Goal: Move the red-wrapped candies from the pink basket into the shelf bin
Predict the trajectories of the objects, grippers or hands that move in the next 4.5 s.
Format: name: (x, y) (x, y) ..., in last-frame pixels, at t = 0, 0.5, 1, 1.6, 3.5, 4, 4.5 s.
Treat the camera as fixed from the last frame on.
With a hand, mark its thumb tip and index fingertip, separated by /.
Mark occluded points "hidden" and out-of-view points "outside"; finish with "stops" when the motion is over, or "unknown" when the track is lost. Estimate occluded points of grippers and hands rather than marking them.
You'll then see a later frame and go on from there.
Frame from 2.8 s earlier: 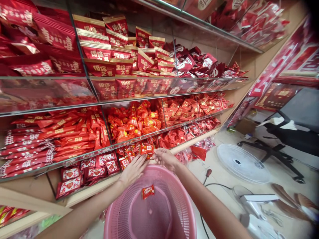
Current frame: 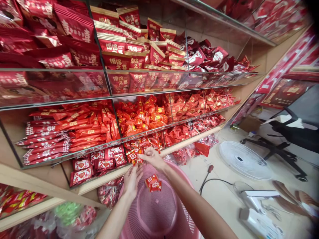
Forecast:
red-wrapped candy: (138, 159) (160, 169) (159, 184) (152, 179) (154, 184) (148, 181) (158, 194)
left hand: (138, 166)/(139, 165) (153, 170)/(155, 171) (156, 181)/(155, 181) (148, 177)/(147, 178) (150, 177)/(152, 178) (145, 176)/(145, 176) (157, 186)/(156, 186)
right hand: (140, 156)/(146, 153) (162, 174)/(161, 162) (165, 177)/(163, 182) (169, 181)/(168, 183) (162, 184)/(162, 184) (159, 181)/(159, 184) (166, 180)/(167, 184)

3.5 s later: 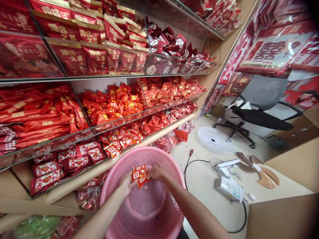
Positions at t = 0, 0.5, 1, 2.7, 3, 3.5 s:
red-wrapped candy: (143, 181) (138, 181) (145, 175) (147, 170) stops
red-wrapped candy: (137, 175) (130, 173) (141, 183) (137, 167) stops
left hand: (133, 170)/(135, 170) (127, 170)/(128, 169) (140, 176)/(139, 177) (121, 164)/(121, 162) (115, 158)/(116, 156) (147, 170)/(147, 175)
right hand: (145, 173)/(146, 174) (142, 172)/(143, 174) (150, 169)/(150, 173) (152, 169)/(153, 171) stops

